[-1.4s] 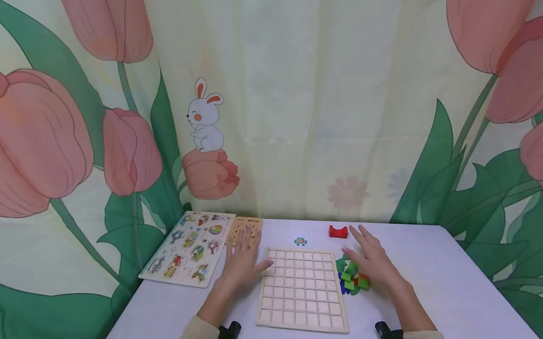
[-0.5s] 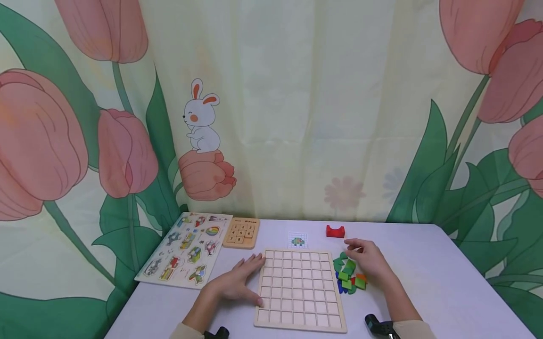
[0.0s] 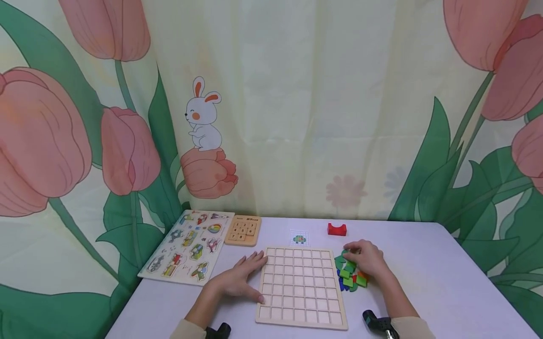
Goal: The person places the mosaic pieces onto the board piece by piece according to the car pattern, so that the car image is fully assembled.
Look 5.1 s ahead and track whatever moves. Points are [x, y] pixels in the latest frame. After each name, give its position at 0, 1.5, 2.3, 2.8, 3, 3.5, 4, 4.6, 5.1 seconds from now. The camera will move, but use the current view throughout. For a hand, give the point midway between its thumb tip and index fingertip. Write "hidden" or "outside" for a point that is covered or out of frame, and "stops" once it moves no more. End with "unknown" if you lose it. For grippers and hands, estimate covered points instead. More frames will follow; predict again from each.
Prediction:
dark green quarter-circle tile: [345, 252] [316, 241] [287, 267] stops
right hand: [348, 252] [320, 241] [289, 268] [289, 272] [289, 273] [290, 273] [292, 262] [322, 244] [340, 251]

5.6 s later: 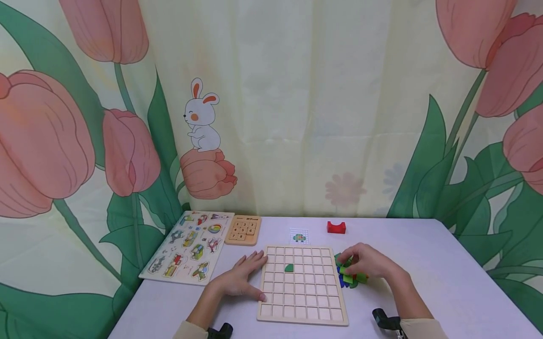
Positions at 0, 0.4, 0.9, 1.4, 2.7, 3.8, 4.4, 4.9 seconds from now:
light green square tile: [344, 270] [344, 271] [343, 269] [339, 266] [305, 263] [298, 267] stops
right hand: [343, 269] [342, 272] [343, 272] [338, 268] [305, 266] [299, 271] [305, 263] [323, 252]

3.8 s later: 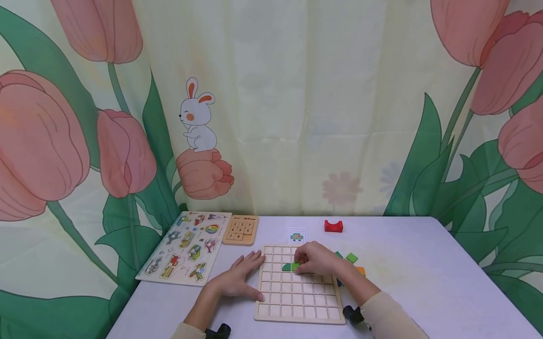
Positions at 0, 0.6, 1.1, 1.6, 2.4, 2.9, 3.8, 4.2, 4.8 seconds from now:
dark green quarter-circle tile: hidden hidden hidden [345, 265] [345, 267] [345, 267] [336, 253] [327, 251] [309, 258]
right hand: [297, 270] [303, 262] [321, 251] [338, 251] [348, 266] [349, 268] [334, 254] [324, 250] [310, 260]

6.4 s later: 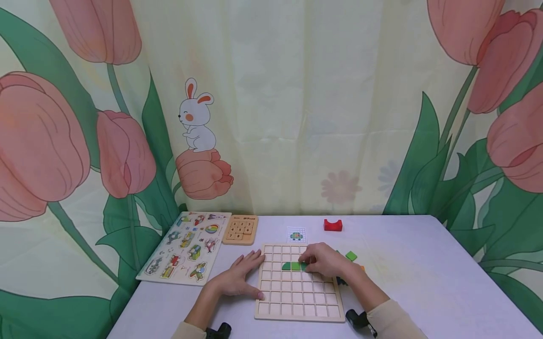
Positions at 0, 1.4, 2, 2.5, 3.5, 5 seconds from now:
dark green quarter-circle tile: [336, 254] [336, 254] [336, 252] [336, 252] [329, 247] [282, 266]
right hand: [303, 268] [335, 250] [338, 254] [338, 255] [329, 247] [285, 267]

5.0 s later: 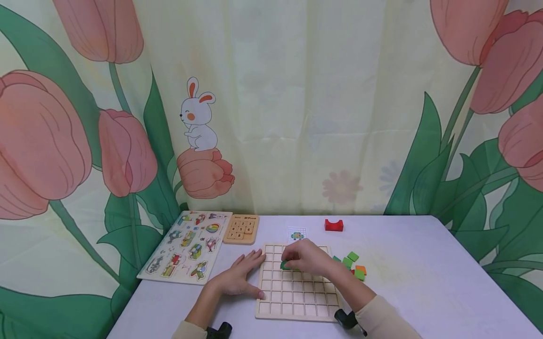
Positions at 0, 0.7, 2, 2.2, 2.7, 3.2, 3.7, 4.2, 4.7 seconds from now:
dark green quarter-circle tile: [283, 266] [276, 274] stops
right hand: [286, 267] [279, 276] [282, 270] [290, 264] [312, 252] [330, 247] [341, 264] [345, 276] [345, 277]

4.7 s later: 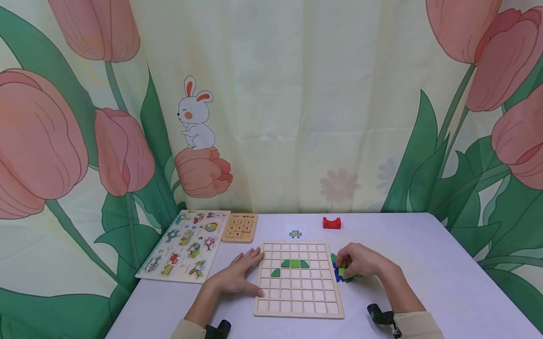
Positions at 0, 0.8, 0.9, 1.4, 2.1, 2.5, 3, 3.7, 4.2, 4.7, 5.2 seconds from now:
light green square tile: [342, 271] [336, 264] [333, 261] [319, 253] [297, 259] [287, 265] [285, 271] stops
right hand: [343, 274] [335, 263] [333, 259] [321, 252] [299, 259] [289, 266] [285, 271] [284, 274] [283, 276] [287, 271] [305, 256]

